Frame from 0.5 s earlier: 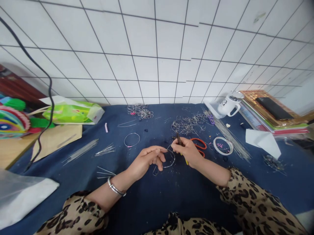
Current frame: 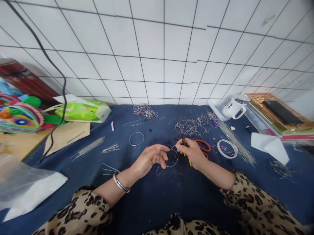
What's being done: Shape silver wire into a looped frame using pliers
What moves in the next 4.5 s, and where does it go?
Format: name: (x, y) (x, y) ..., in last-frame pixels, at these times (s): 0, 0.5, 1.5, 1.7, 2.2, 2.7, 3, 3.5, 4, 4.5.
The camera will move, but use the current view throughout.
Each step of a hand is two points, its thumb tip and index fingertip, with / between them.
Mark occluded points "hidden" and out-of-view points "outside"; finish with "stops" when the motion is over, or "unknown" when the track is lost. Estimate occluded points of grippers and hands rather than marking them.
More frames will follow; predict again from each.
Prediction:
silver wire looped frame: (171, 157) (171, 158) (170, 160) (168, 157) (164, 150) (164, 149) (169, 157) (171, 153) (171, 158) (170, 158)
yellow-handled pliers: (185, 144) (184, 144) (183, 144) (185, 142) (181, 145) (183, 144) (180, 147) (187, 141) (182, 146) (182, 148)
left hand: (161, 146)/(170, 150) (166, 150)/(169, 152) (167, 152)/(171, 153) (164, 149)/(168, 150) (160, 144)/(164, 144) (159, 144)/(163, 144) (166, 151)/(169, 152) (165, 149)/(167, 149) (167, 152)/(171, 150) (167, 152)/(168, 153)
right hand: (178, 146)/(178, 146) (176, 146)/(177, 147) (176, 146)/(176, 148) (179, 141)/(177, 143) (176, 148)/(174, 150) (177, 147)/(176, 148) (173, 149)/(172, 151) (180, 141)/(178, 143) (176, 147)/(175, 151) (177, 148)/(177, 152)

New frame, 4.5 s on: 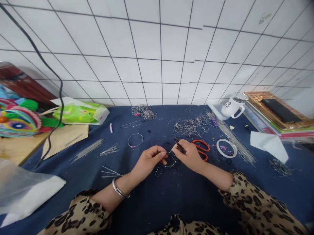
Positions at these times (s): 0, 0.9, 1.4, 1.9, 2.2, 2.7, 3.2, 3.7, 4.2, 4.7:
silver wire looped frame: (169, 159) (169, 161) (172, 162) (172, 157) (172, 162) (168, 159) (162, 152) (160, 154) (155, 152) (154, 147)
yellow-handled pliers: (181, 148) (178, 150) (182, 150) (185, 145) (181, 148) (188, 139) (184, 141) (177, 148) (165, 146) (161, 142)
left hand: (165, 153)/(166, 154) (166, 156)/(167, 157) (168, 158)/(168, 159) (166, 153)/(169, 155) (167, 156)/(169, 157) (163, 150)/(165, 153) (157, 144)/(160, 146) (155, 147)/(158, 148) (150, 143)/(153, 146) (148, 142)/(151, 144)
right hand: (175, 148)/(176, 153) (172, 151)/(174, 155) (174, 150)/(175, 154) (177, 146)/(177, 149) (174, 150)/(174, 153) (182, 139)/(178, 139) (179, 145)/(176, 144) (174, 152)/(170, 146) (166, 152)/(170, 146) (161, 146)/(166, 140)

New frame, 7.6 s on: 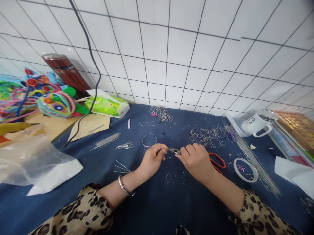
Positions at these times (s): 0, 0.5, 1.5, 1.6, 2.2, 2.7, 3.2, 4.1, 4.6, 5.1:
silver wire looped frame: (169, 153) (170, 149) (170, 153) (170, 153) (171, 152) (174, 158) stops
yellow-handled pliers: (177, 151) (180, 151) (180, 151) (180, 151) (179, 151) (188, 148) (182, 153) stops
left hand: (165, 149)/(168, 152) (167, 150)/(171, 149) (167, 150)/(169, 152) (168, 150)/(169, 152) (167, 151)/(169, 153) (170, 154)/(172, 157) stops
right hand: (179, 156)/(183, 152) (180, 154)/(185, 153) (181, 155)/(186, 152) (181, 155)/(185, 151) (181, 155)/(185, 152) (189, 152)/(193, 148) (184, 155)/(188, 151) (183, 157)/(185, 151) (183, 158)/(185, 151) (183, 158)/(186, 154)

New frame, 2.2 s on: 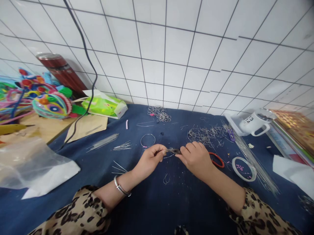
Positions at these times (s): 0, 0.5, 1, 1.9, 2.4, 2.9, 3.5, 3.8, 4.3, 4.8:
silver wire looped frame: (169, 153) (172, 158) (170, 158) (170, 159) (170, 159) (170, 159) (169, 160) (169, 160) stops
yellow-handled pliers: (177, 151) (186, 148) (180, 153) stops
right hand: (179, 155)/(183, 152) (187, 152)/(191, 148) (182, 156)/(186, 151) (181, 157)/(184, 151) (181, 158)/(183, 151) (181, 158)/(185, 154) (180, 157)/(185, 154) (179, 157)/(183, 155) (180, 158)/(183, 153) (180, 159)/(184, 151)

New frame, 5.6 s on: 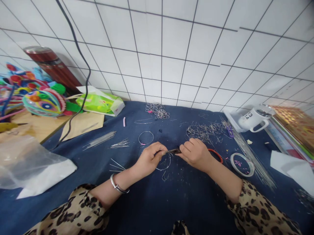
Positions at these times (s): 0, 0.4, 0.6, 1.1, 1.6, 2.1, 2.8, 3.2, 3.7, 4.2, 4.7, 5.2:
silver wire looped frame: (163, 161) (163, 161) (164, 161) (165, 161) (168, 154) (168, 153) (167, 154) (168, 155) (165, 151) (165, 147) (168, 148) (166, 149)
yellow-handled pliers: (177, 151) (176, 151) (177, 151) (177, 151) (178, 150) (178, 150) (177, 151) (178, 150) (187, 144) (176, 155) (183, 147) (184, 147)
left hand: (164, 151)/(167, 154) (164, 151)/(167, 154) (164, 151)/(167, 154) (165, 151)/(167, 154) (164, 151)/(167, 152) (164, 151)/(166, 152) (164, 151)/(165, 153) (165, 152)/(166, 153) (162, 145)/(163, 146) (160, 145)/(161, 147) (165, 148)/(165, 150) (163, 149)/(163, 151)
right hand: (178, 156)/(182, 150) (178, 156)/(182, 151) (178, 156)/(182, 151) (178, 155)/(181, 149) (179, 155)/(181, 148) (179, 154)/(182, 149) (178, 155)/(182, 149) (178, 155)/(182, 150) (181, 146)/(185, 149) (174, 157)/(169, 155) (178, 152)/(175, 149) (179, 149)/(178, 146)

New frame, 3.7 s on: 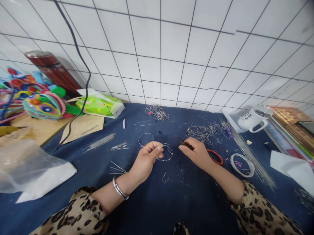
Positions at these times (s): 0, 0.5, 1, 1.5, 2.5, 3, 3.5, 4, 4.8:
silver wire looped frame: (165, 153) (165, 148) (168, 149) (166, 150) (171, 156) (176, 151) (175, 151) (170, 162) (157, 154)
yellow-handled pliers: (186, 145) (176, 156) (182, 148) (184, 148) (183, 147) (190, 144) (190, 145) (182, 149) (183, 151)
left hand: (162, 147)/(163, 148) (160, 147)/(161, 148) (164, 150)/(165, 152) (163, 150)/(163, 152) (162, 153)/(164, 153) (166, 157)/(166, 160) (167, 158)/(166, 160) (166, 157)/(167, 154) (154, 146)/(156, 147)
right hand: (181, 147)/(185, 150) (174, 158)/(169, 156) (178, 153)/(175, 150) (179, 151)/(178, 148) (179, 154)/(177, 153) (184, 148)/(183, 149) (184, 148)/(183, 149) (177, 156)/(176, 157) (179, 155)/(177, 154)

